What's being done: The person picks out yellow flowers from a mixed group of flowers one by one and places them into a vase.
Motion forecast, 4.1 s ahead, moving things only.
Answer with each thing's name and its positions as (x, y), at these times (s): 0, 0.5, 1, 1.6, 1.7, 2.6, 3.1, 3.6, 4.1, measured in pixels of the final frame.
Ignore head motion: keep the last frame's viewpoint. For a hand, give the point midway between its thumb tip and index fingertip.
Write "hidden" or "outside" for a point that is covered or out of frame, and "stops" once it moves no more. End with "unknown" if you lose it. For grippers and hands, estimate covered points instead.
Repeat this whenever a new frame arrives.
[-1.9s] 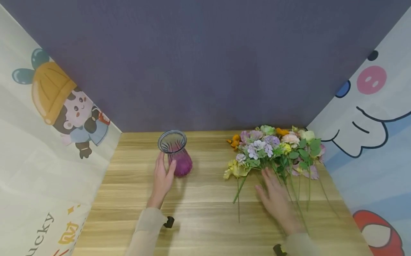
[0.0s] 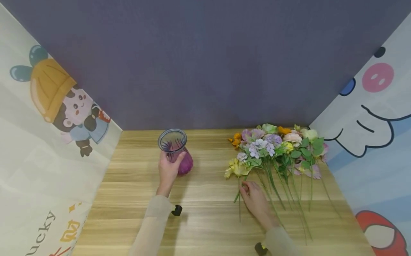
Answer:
pale yellow ruffled flower: (238, 167) (238, 167) (238, 167) (237, 167) (237, 167) (229, 161) (228, 157) (229, 154) (226, 150)
right hand: (243, 186) (241, 187) (241, 186) (241, 186) (241, 185) (234, 181) (233, 178) (232, 174) (229, 169)

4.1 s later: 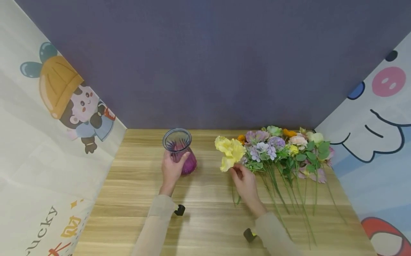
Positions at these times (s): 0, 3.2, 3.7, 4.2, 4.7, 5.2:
pale yellow ruffled flower: (230, 151) (202, 131) (198, 133) (193, 133) (182, 131) (173, 130)
right hand: (233, 170) (194, 136) (192, 139) (190, 141) (190, 142) (187, 142)

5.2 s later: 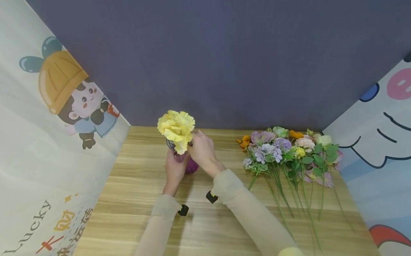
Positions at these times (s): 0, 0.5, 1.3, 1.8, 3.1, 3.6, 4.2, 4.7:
pale yellow ruffled flower: (176, 129) (172, 128) (169, 129) (170, 131) (165, 135) (171, 135) stops
right hand: (190, 141) (187, 141) (186, 143) (188, 143) (180, 147) (179, 149) (180, 150) (183, 151)

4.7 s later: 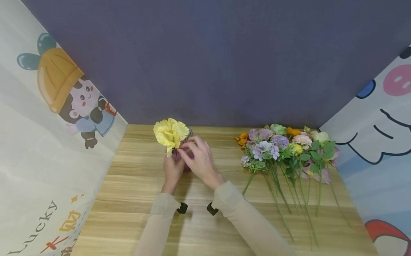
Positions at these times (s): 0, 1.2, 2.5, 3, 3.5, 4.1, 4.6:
right hand: (181, 150) (200, 160) (253, 170) (276, 174) (295, 177) (306, 181) (311, 186)

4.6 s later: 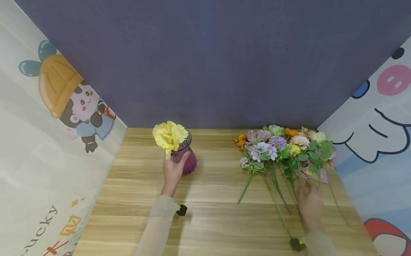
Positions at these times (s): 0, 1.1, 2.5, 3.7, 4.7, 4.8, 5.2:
pale pink flower with leafy stem: (300, 141) (300, 141) (310, 139) stops
right hand: (309, 186) (305, 190) (321, 186) (303, 187) (303, 187) (303, 186) (305, 182)

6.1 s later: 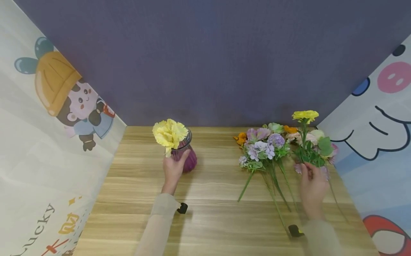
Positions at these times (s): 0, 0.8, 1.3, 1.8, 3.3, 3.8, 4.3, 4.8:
bright yellow carnation: (305, 117) (299, 101) (291, 93) (293, 90) (325, 77) (294, 81) (253, 84) (232, 90)
right hand: (308, 165) (296, 155) (283, 149) (266, 143) (241, 118) (226, 123) (208, 129) (199, 135)

